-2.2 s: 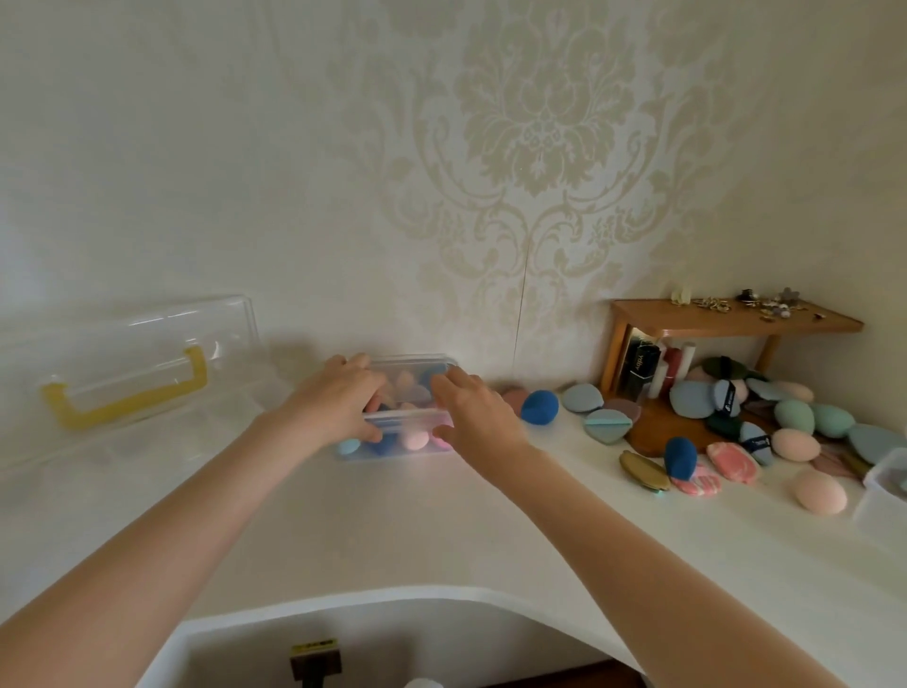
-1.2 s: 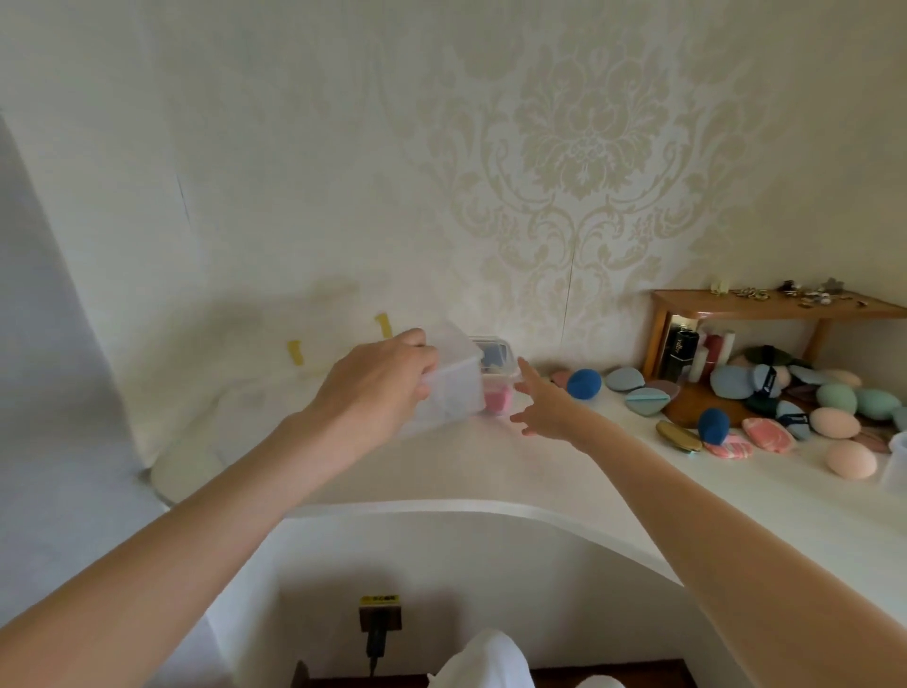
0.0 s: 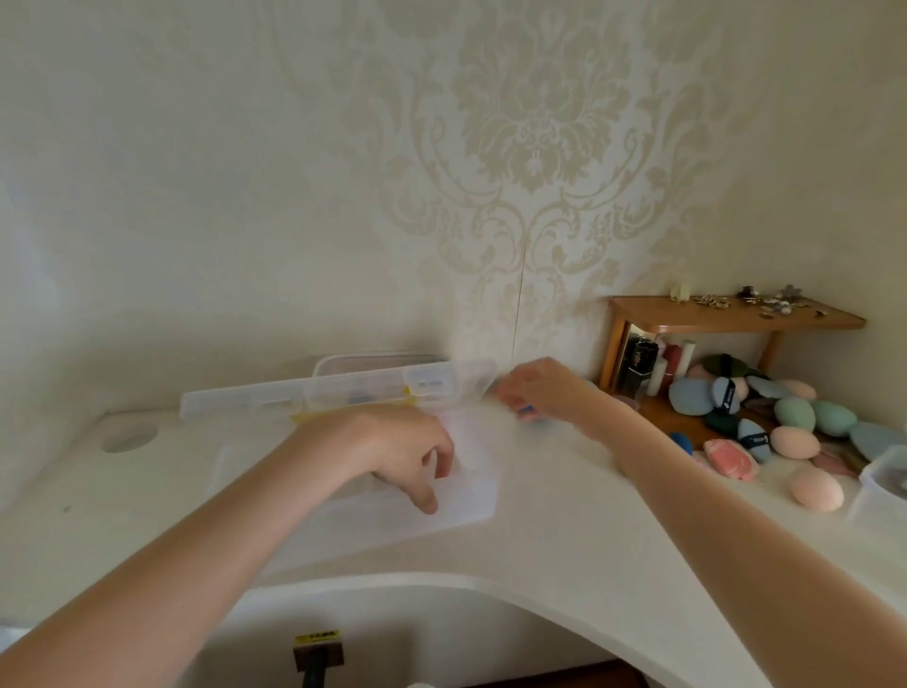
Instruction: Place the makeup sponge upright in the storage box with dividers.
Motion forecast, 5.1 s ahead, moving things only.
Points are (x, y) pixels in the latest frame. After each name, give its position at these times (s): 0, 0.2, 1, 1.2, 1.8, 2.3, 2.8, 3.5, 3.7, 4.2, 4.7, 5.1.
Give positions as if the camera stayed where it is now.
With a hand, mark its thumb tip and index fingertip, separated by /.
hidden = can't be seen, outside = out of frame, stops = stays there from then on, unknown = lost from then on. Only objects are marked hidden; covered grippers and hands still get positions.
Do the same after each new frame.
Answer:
clear divided storage box with yellow handle: (361, 489) (390, 482) (526, 469) (496, 466) (335, 476) (495, 448) (504, 449) (494, 447) stops
dusty rose flat puff: (550, 395) (566, 396) (636, 398) (604, 391) (447, 395) (585, 375) (529, 363) (395, 422) (392, 446) stops
gray-blue flat puff: (578, 394) (578, 394) (578, 394) (578, 394) (578, 394) hidden hidden hidden hidden (588, 387) (582, 349) (400, 409)
left hand: (443, 504)/(448, 469) (462, 497)/(477, 472) (613, 458)/(615, 454) (584, 439)/(587, 431) (426, 470)/(438, 461) (514, 411)/(519, 394) (443, 410)/(443, 414) (408, 426)/(407, 427) (399, 427)/(397, 428) (414, 423)/(405, 428) (413, 429)/(400, 421) (391, 424)/(394, 432)
right hand: (505, 391)/(496, 406) (520, 402)/(512, 390) (640, 393)/(633, 385) (599, 389)/(592, 395) (442, 405)/(432, 418) (581, 376)/(580, 390) (521, 367)/(526, 376) (399, 430)/(398, 430) (439, 394)/(421, 397) (586, 391)/(581, 396) (579, 334)/(576, 342) (400, 404)/(396, 392)

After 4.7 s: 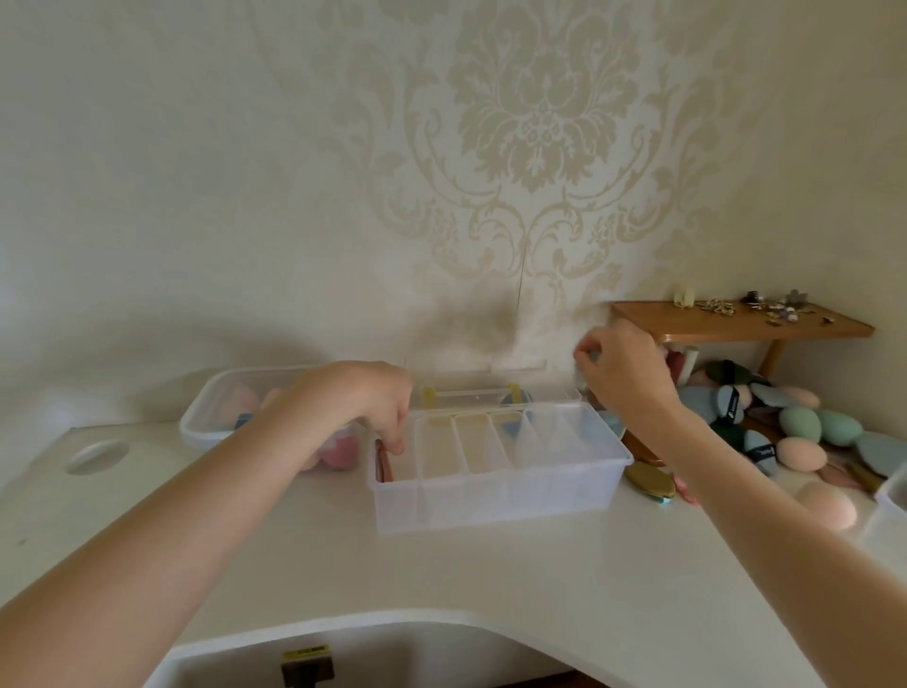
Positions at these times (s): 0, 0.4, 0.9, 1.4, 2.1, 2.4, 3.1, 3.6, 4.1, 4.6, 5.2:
gray-blue flat puff: (587, 360) (392, 431) (387, 460) (396, 464) (394, 467) stops
teal flat puff with ribbon: (611, 421) (611, 421) (611, 421) (611, 421) (609, 418) (475, 363) (398, 463) stops
mauve flat puff: (614, 412) (614, 412) (614, 412) (614, 412) (614, 412) (614, 412) (614, 412) (614, 412) (608, 413) (536, 370) (423, 446)
left hand: (406, 448)/(393, 438) (383, 444)/(386, 452) (382, 439)/(381, 443) (403, 449)/(389, 437) (388, 453)/(395, 439) (398, 449)/(399, 437) (399, 443)/(393, 425) (400, 448)/(402, 433) (401, 442)/(413, 424) (412, 410)/(427, 419) (415, 432)/(423, 460)
right hand: (584, 344)/(579, 352) (393, 425)/(388, 411) (398, 442)/(386, 440) (451, 400)/(418, 411) (619, 405)/(621, 411) (498, 349)/(485, 340) (404, 437)/(401, 428) (394, 445)/(381, 428) (622, 411)/(607, 408) (555, 360)/(542, 368) (430, 436)/(419, 443)

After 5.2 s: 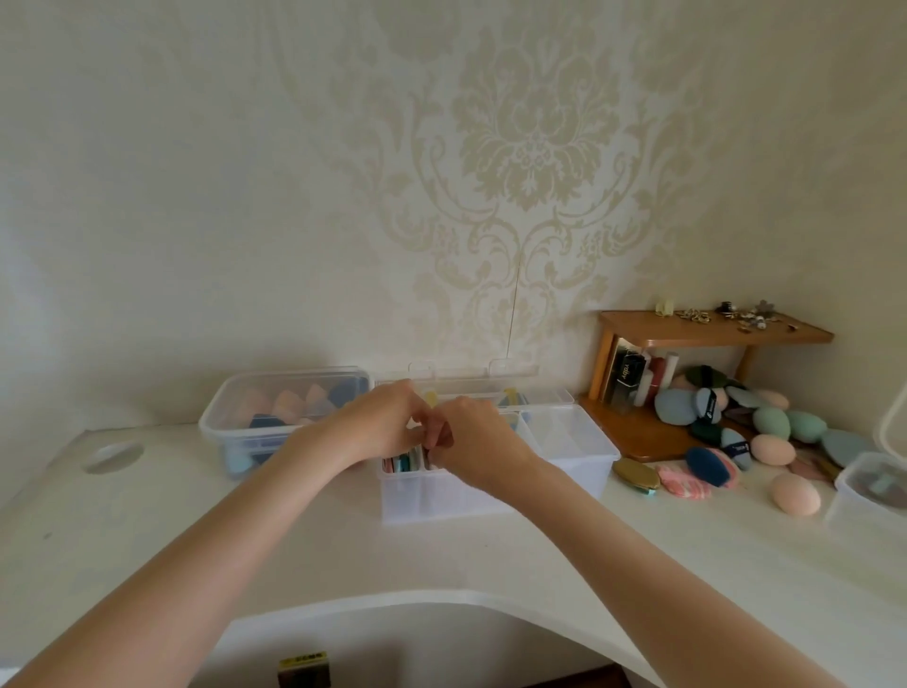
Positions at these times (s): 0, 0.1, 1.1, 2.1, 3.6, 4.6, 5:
mustard flat puff with teal ribbon: (636, 474) (636, 474) (591, 392) (445, 452) stops
light blue round puff: (675, 406) (675, 406) hidden hidden (627, 380) (453, 450) (450, 456)
left hand: (422, 429)/(430, 454) (436, 437)/(434, 449) (440, 446)/(436, 442) (432, 437)/(448, 440) (433, 426)/(452, 444) (447, 450)/(445, 438) (453, 447)/(456, 432)
right hand: (437, 431)/(426, 439) (453, 422)/(440, 429) (592, 368)/(589, 362) (591, 383)/(587, 387) (632, 369)/(627, 370) (458, 436)/(435, 425) (560, 375)/(537, 372)

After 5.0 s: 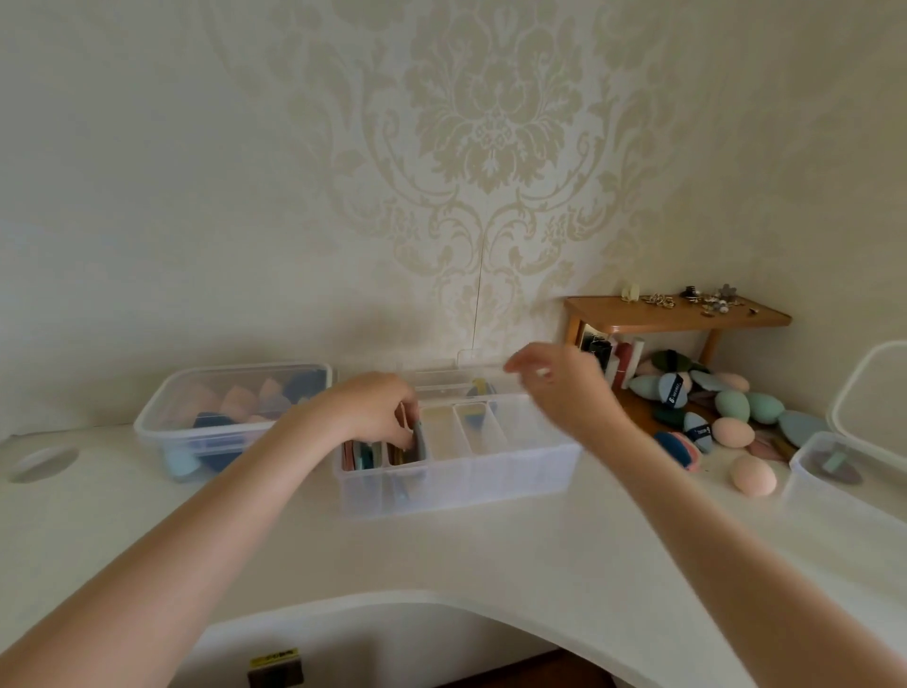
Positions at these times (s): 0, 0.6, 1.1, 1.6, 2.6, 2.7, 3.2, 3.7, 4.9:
dark green puff with teal ribbon: (669, 416) (661, 410) (566, 375) (445, 424) (436, 452) stops
blue puff with black ribbon: (697, 431) (697, 431) (697, 431) (697, 431) (700, 434) (699, 407) (462, 407) (451, 448) hidden
blue puff with black ribbon: (672, 390) (672, 390) (672, 390) (672, 390) (672, 390) (672, 390) (672, 390) (672, 390) (481, 394)
left hand: (414, 441)/(418, 425) (419, 437)/(419, 433) (421, 441)/(425, 430) (434, 400)/(444, 400) (450, 436)/(448, 441) (451, 435)/(448, 440) (443, 447)/(434, 445) (445, 441)/(457, 435) (456, 445)/(435, 434)
right hand: (522, 364)/(500, 361) (652, 411)/(659, 416) (572, 349)/(566, 349) (458, 391)/(445, 387) (692, 433)/(695, 430) (695, 403)/(693, 399) (465, 403)/(460, 386) (453, 418)/(444, 423) (484, 374)/(477, 361)

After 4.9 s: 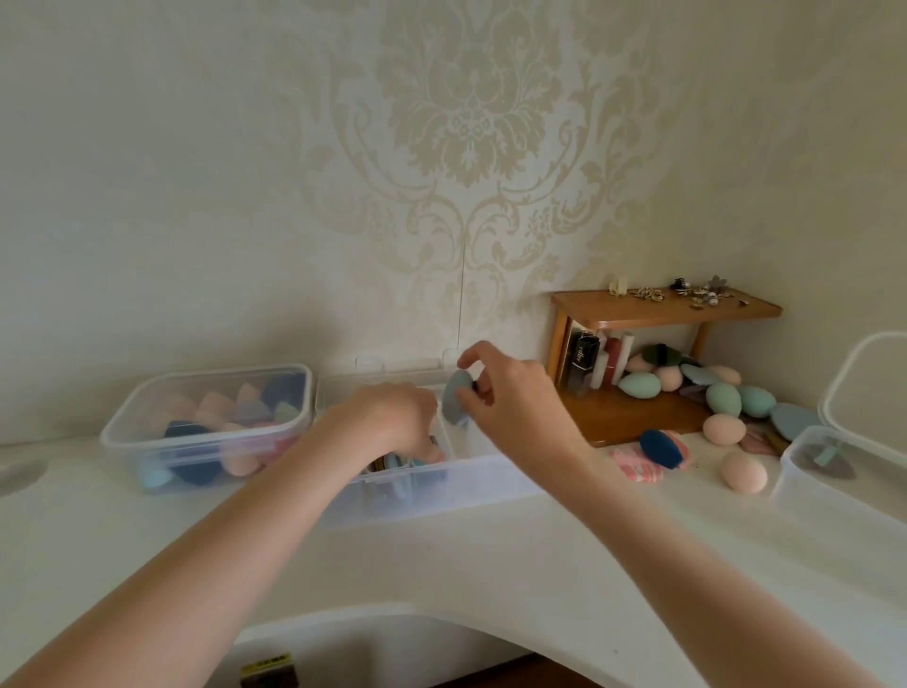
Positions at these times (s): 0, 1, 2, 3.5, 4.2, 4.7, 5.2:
blue puff with black ribbon: (458, 397) (427, 446) (438, 451) stops
gray-blue flat puff: (697, 374) (697, 374) (699, 355) (453, 414) (456, 450) stops
left hand: (438, 449)/(415, 438) (424, 448)/(417, 440) (506, 398)/(502, 405) (450, 449)/(432, 441) (458, 426)/(469, 435) (460, 419)/(468, 433) (463, 418)/(468, 433)
right hand: (463, 375)/(456, 362) (429, 420)/(429, 422) (679, 367)/(690, 360) (453, 414)/(455, 388) (515, 373)/(508, 376) (656, 378)/(651, 386) (661, 364)/(662, 363)

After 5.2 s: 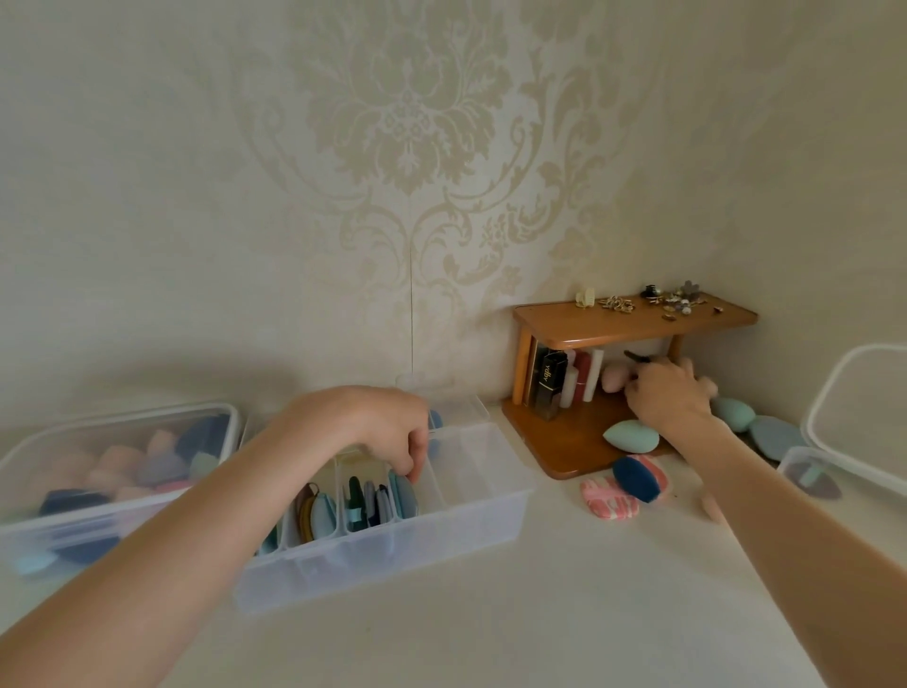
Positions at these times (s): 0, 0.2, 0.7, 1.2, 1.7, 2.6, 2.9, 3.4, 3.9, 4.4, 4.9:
dark olive flat puff: (639, 357) (596, 372) (409, 474) (404, 505) (405, 496) (405, 505) (404, 502) (403, 497) (403, 497) hidden hidden
brownish pink flat puff: (737, 479) (737, 479) (737, 479) (737, 479) (628, 472) (426, 460) (412, 490) (423, 491) (423, 491) (423, 491) hidden
coral pink flat puff: (656, 479) (656, 479) (656, 479) (656, 479) (656, 479) (656, 479) (656, 479) (656, 479) (641, 480) (452, 451) (419, 489)
dark blue teardrop sponge: (636, 478) (636, 478) (636, 478) (636, 478) (636, 478) (636, 478) (636, 478) (636, 478) (606, 498) (532, 609) (532, 609)
left hand: (413, 462)/(421, 477) (412, 468)/(417, 485) (403, 480)/(400, 482) (412, 475)/(415, 476) (433, 472)/(420, 477) (413, 472)/(416, 484) (406, 474)/(415, 468) (464, 432)/(469, 438) (468, 435)/(471, 444) (404, 483)/(425, 479) (408, 487)/(428, 499)
right hand: (635, 381)/(636, 378) (611, 363)/(597, 368) (415, 467)/(417, 448) (455, 420)/(447, 423) (655, 401)/(666, 399) (432, 444)/(437, 439) (424, 468)/(420, 456) (635, 411)/(627, 419) (639, 475)/(655, 473) (446, 426)/(463, 418) (420, 454)/(423, 445)

